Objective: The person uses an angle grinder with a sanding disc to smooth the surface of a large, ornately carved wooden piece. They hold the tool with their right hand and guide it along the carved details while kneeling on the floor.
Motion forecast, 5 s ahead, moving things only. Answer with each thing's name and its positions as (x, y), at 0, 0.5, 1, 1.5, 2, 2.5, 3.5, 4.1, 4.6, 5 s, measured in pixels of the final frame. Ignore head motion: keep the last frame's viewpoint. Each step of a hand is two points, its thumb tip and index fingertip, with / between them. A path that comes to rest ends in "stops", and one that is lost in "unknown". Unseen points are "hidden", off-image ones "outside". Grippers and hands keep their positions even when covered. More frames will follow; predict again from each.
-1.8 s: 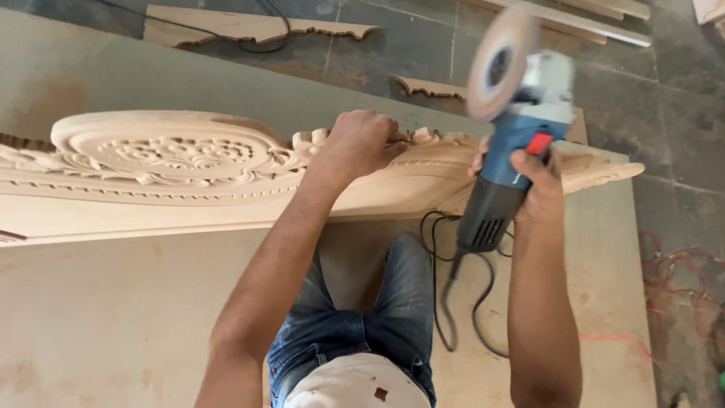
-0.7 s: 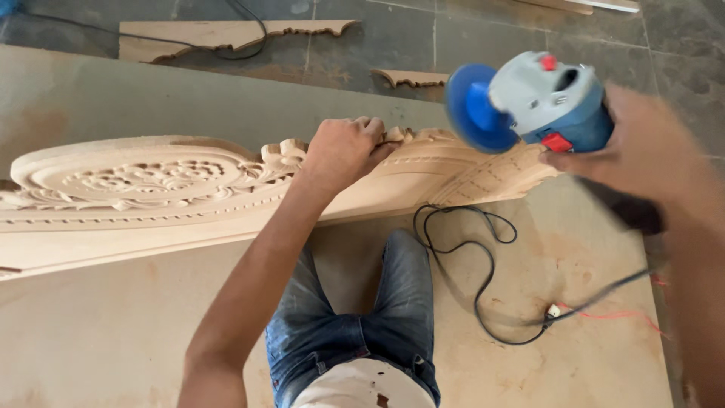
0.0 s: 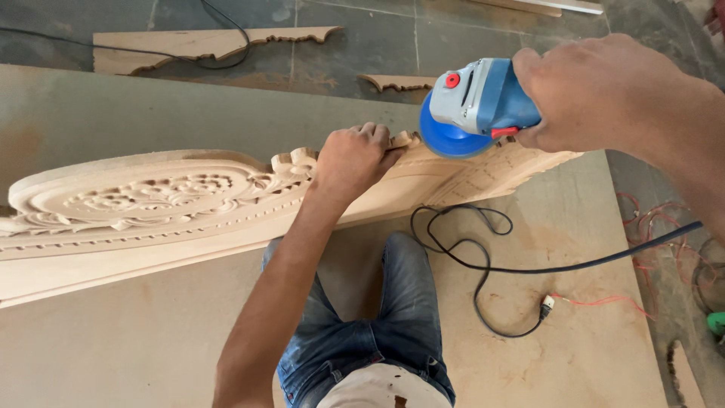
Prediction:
blue angle grinder with sanding disc: (512, 97) (495, 92) (498, 103) (527, 86) (527, 202) (520, 211) (460, 184) (439, 172) (430, 174) (430, 174)
large ornately carved wooden panel: (266, 211) (271, 209) (273, 208) (272, 207) (264, 204) (244, 217) (274, 211) (283, 206) stops
left hand: (400, 153)/(377, 145) (401, 151)/(376, 143) (400, 149)/(375, 141) (399, 151)/(377, 143) (380, 127)/(377, 120) (351, 93)/(339, 104) (338, 149)/(321, 137) (351, 150)/(335, 144) stops
right hand: (529, 145)/(551, 84) (522, 129)/(529, 71) (523, 139)/(526, 82) (535, 130)/(567, 78) (507, 205)/(514, 191) (532, 220)/(503, 195) (500, 180)/(439, 177) (448, 181)/(415, 162) (438, 182)/(409, 164) (437, 182)/(410, 165)

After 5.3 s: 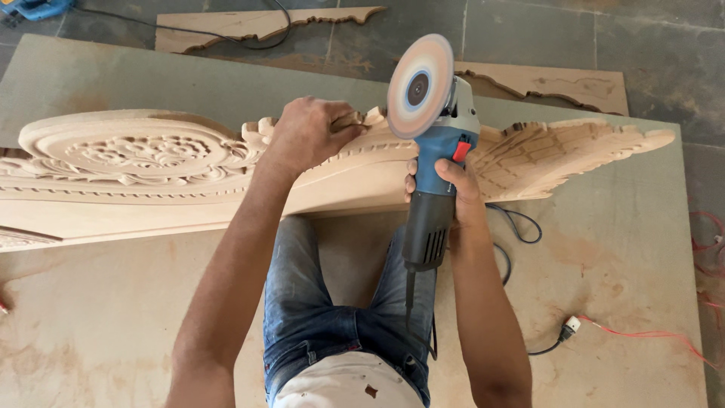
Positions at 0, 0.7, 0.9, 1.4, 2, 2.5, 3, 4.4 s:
blue angle grinder with sanding disc: (438, 155) (438, 152) (444, 151) (441, 155) (442, 155) (472, 163) (482, 186) (502, 191)
large ornately carved wooden panel: (294, 179) (296, 180) (296, 180) (296, 180) (300, 179) (265, 186) (245, 174) (281, 174)
left hand: (363, 128)/(350, 121) (363, 130)/(351, 123) (364, 131)/(351, 125) (366, 131)/(350, 124) (368, 132)/(354, 123) (382, 122)/(375, 111) (358, 73)/(362, 74) (374, 94)/(372, 94)
right hand: (441, 164)/(420, 144) (439, 161)/(422, 142) (444, 161)/(428, 142) (439, 166)/(424, 144) (440, 167)/(427, 144) (483, 173)/(455, 148) (499, 194)/(464, 167) (543, 196)/(483, 176)

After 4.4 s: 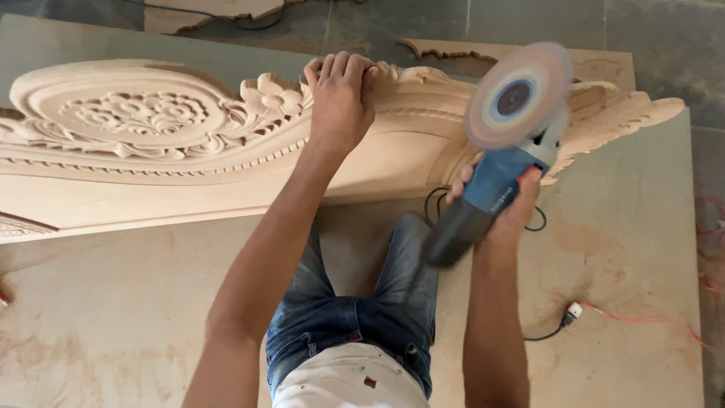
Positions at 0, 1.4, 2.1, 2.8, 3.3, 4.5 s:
blue angle grinder with sanding disc: (501, 172) (511, 37) (525, 37) (528, 50) (530, 56) (470, 145)
large ornately carved wooden panel: (275, 153) (266, 154) (266, 153) (263, 152) (262, 152) (251, 150)
left hand: (371, 71)/(369, 71) (381, 90)/(380, 82) (381, 92)/(379, 83) (378, 91)/(377, 83) (379, 91)/(377, 83) (364, 88)/(377, 72)
right hand: (543, 176)/(481, 157) (516, 90)/(561, 23) (526, 92)/(573, 23) (525, 101)/(561, 41) (523, 108)/(564, 55) (509, 143)/(452, 129)

